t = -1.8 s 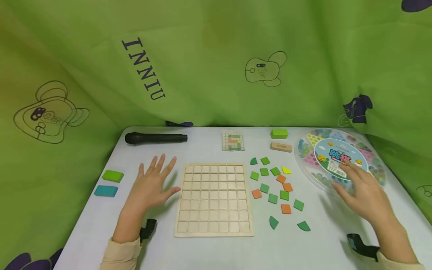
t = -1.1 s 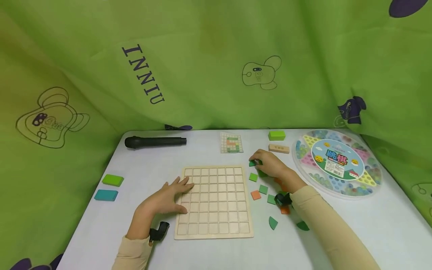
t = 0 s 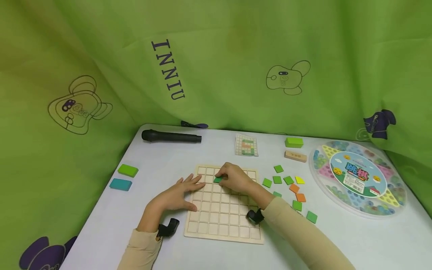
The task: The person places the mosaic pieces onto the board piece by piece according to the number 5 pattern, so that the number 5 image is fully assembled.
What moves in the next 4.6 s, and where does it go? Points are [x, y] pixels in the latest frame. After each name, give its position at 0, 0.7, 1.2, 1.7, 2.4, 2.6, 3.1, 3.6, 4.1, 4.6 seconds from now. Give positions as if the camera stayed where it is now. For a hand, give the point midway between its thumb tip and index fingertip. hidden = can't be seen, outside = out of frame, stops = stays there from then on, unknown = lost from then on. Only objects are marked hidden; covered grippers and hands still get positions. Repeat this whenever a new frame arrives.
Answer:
orange square tile: [294, 188] [294, 188] [294, 188] [294, 188] [295, 187] [294, 187] [270, 184] [221, 186] [217, 188] [217, 187]
right hand: [216, 181] [216, 181] [217, 181] [240, 176] [295, 189] [295, 189] [269, 184] [220, 188] [215, 190] [258, 189]

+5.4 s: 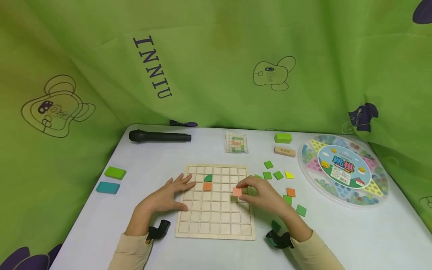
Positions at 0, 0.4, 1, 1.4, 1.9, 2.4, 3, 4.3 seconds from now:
orange square tile: [237, 192] [210, 195] [207, 196] stops
orange square tile: [291, 192] [291, 192] [291, 192] [291, 192] [291, 192] [291, 191] [245, 192] [216, 196]
right hand: [238, 194] [209, 197] [206, 199] [227, 191] [288, 188] [295, 193] [247, 194] [245, 194]

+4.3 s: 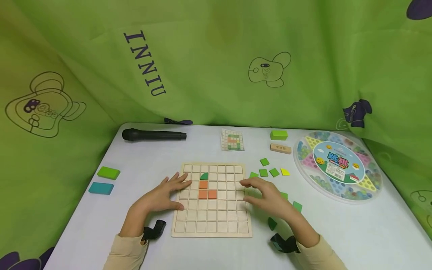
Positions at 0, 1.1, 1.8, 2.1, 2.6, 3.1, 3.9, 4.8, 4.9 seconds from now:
orange square tile: hidden [279, 204] [225, 193] [222, 194] stops
light green square tile: [254, 175] [254, 175] [254, 175] [254, 175] [254, 176] [254, 176] [223, 173] [213, 177] [213, 177]
right hand: [242, 192] [279, 207] [226, 195] [221, 196] [234, 184] [255, 178] [224, 174] [231, 170] [243, 170]

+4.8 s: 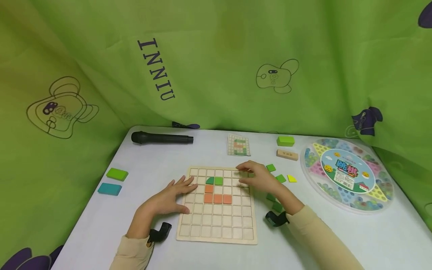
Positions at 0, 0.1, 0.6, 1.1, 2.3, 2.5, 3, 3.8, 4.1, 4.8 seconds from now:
light green square tile: [270, 178] [270, 178] [270, 178] [238, 178] [227, 181] stops
light green square tile: [271, 168] [271, 168] [271, 168] [271, 168] [271, 168] [271, 168] [268, 165] [236, 181] stops
right hand: [237, 175] [250, 174] [270, 179] [239, 180] [269, 166] [274, 166] [269, 166] [238, 182] [240, 181] [290, 178]

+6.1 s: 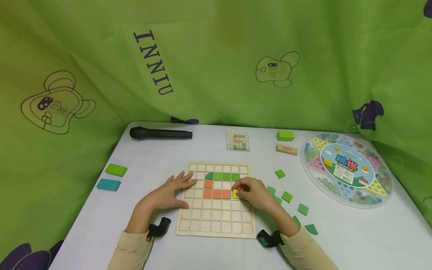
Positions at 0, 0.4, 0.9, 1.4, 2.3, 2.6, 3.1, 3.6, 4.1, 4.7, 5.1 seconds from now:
sea green square tile: [271, 191] [271, 191] [270, 190] [269, 190] [239, 204] stops
sea green square tile: [278, 200] [278, 200] [278, 200] [278, 200] [278, 200] [278, 200] [277, 199] [276, 199] [251, 208] [237, 215] [237, 216]
right hand: [234, 193] [234, 195] [256, 187] [268, 189] [240, 206] [236, 206] [254, 199] [276, 203] [252, 210] [238, 218] [239, 216]

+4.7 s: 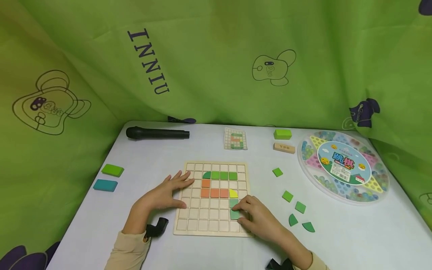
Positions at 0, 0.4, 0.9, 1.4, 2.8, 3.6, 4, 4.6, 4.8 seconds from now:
dark green quarter-circle tile: [308, 227] [308, 227] [308, 226] [308, 226] [266, 214] [236, 225] stops
right hand: [235, 217] [236, 216] [285, 215] [304, 227] [265, 217] [234, 229] [232, 229] [283, 198] [290, 200]

